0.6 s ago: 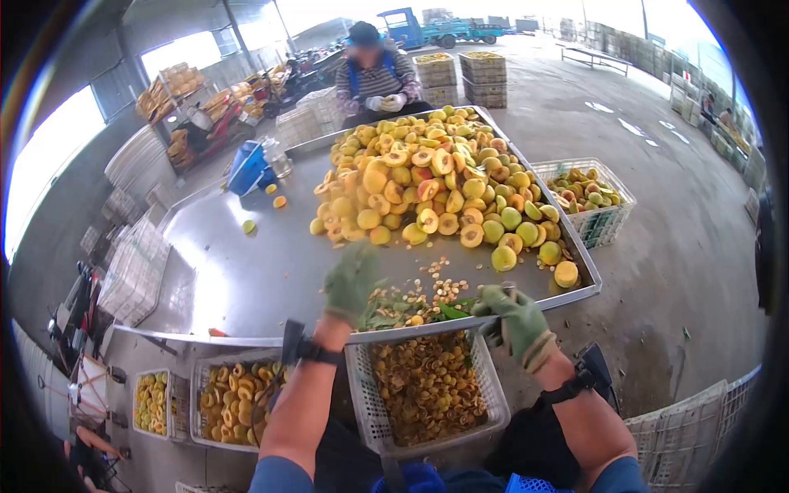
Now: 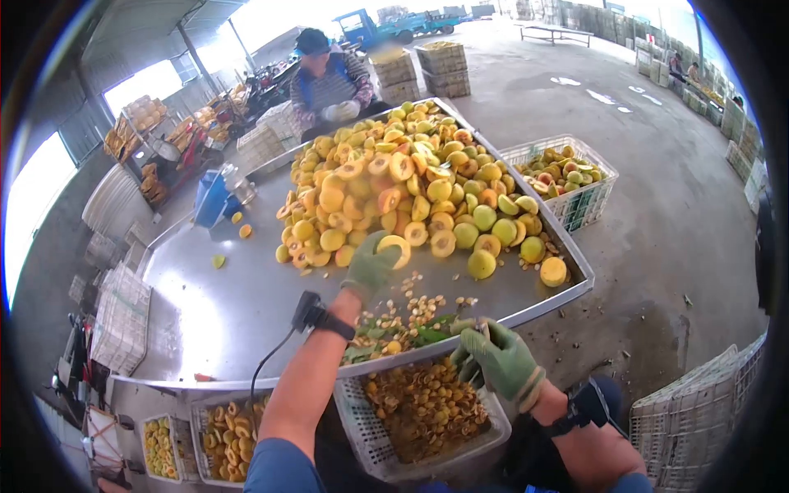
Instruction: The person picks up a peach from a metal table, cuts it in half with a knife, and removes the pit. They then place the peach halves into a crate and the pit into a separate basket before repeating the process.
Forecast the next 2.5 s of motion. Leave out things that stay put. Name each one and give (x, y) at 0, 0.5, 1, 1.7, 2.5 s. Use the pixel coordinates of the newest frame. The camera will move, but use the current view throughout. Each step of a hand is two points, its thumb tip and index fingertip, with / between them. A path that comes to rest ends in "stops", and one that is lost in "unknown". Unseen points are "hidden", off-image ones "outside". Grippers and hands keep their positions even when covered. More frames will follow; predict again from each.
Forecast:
yellow peach half: (393, 251) (368, 345) (356, 374) (386, 390) (389, 386)
small metal pitting knife: (483, 329) (413, 334) (392, 358) (410, 386) (409, 390)
left hand: (394, 249)/(389, 240) (376, 347)/(381, 329) (340, 353)/(371, 344) (382, 368)/(401, 357) (393, 375)/(404, 359)
right hand: (465, 336)/(455, 335) (392, 341)/(396, 342) (381, 378)/(387, 368) (404, 401)/(413, 386) (408, 404)/(416, 393)

